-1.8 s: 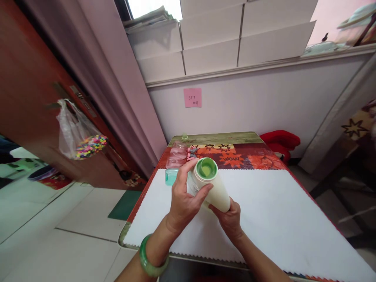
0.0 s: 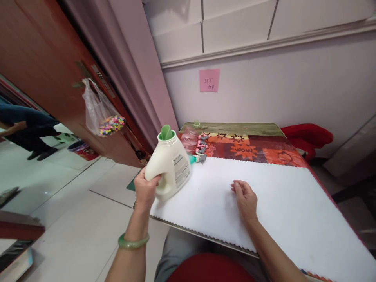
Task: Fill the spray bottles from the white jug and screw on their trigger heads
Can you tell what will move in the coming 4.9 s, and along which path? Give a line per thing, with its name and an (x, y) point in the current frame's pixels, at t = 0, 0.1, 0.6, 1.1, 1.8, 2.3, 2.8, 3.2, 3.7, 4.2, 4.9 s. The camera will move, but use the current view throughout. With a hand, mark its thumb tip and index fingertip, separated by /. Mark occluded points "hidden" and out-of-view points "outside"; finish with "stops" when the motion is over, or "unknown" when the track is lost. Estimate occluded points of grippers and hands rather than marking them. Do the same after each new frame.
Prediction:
white jug with green spout: (169, 167) (161, 171) (159, 168) stops
left hand: (161, 176)/(155, 171) (154, 177)/(149, 173) (147, 171)/(142, 167) (194, 184)/(196, 174) (227, 170)/(226, 171) (228, 172)/(227, 173) (230, 160)/(228, 165) (232, 125)/(235, 144) (221, 126)/(232, 148) (231, 163)/(226, 168) (200, 160)/(205, 157)
right hand: (236, 183)/(234, 184) (235, 183)/(234, 184) (234, 183)/(233, 183) (242, 172)/(242, 171) (237, 162)/(235, 166) (237, 163)/(235, 166) (241, 156)/(237, 161) (253, 123)/(243, 145) (250, 124)/(241, 148) (236, 153)/(235, 161) (236, 166)/(237, 172)

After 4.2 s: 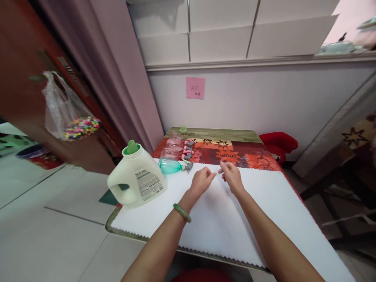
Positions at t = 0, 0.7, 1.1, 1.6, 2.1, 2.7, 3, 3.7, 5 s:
teal spray bottle: (170, 166) (168, 166) (199, 164) (217, 171) (222, 177) (222, 179) (224, 177) (224, 187) (214, 165)
grey and pale green trigger head: (187, 165) (189, 164) (201, 154) (218, 147) (242, 170) (247, 169) (248, 168) (250, 167) (247, 169)
left hand: (216, 170)/(212, 176) (185, 167)/(191, 164) (200, 161)/(201, 157) (224, 175)/(210, 162) (215, 183)/(220, 173) (208, 169)/(214, 176) (225, 190)/(221, 173) (212, 173)/(229, 193) (221, 172)/(208, 158)
right hand: (221, 160)/(221, 168) (221, 173)/(222, 179) (225, 169)/(225, 171) (227, 171)/(218, 164) (239, 165)/(229, 163) (244, 163)/(233, 164) (247, 163)/(234, 163) (254, 162)/(246, 173) (247, 172)/(249, 168)

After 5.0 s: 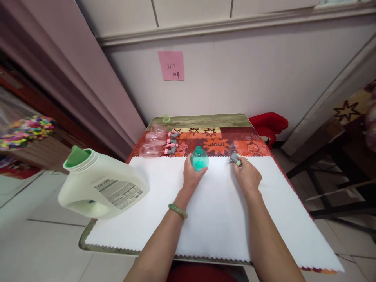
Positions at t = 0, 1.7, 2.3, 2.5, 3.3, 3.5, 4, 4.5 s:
white jug with green spout: (103, 186) (111, 186) (142, 171) (149, 167) (142, 169) (140, 171) (137, 169) (134, 168)
left hand: (207, 168)/(192, 153) (86, 197)/(86, 197) (113, 176)/(111, 173) (123, 172)/(121, 167) (114, 176)/(99, 170) (96, 179)/(113, 168) (88, 182)/(113, 162) (80, 182)/(104, 163)
right hand: (236, 164)/(238, 159) (164, 176)/(165, 179) (159, 186)/(166, 162) (164, 176)/(169, 156) (159, 174)/(166, 155) (157, 173)/(163, 155) (161, 164)/(167, 151) (174, 152)/(168, 152)

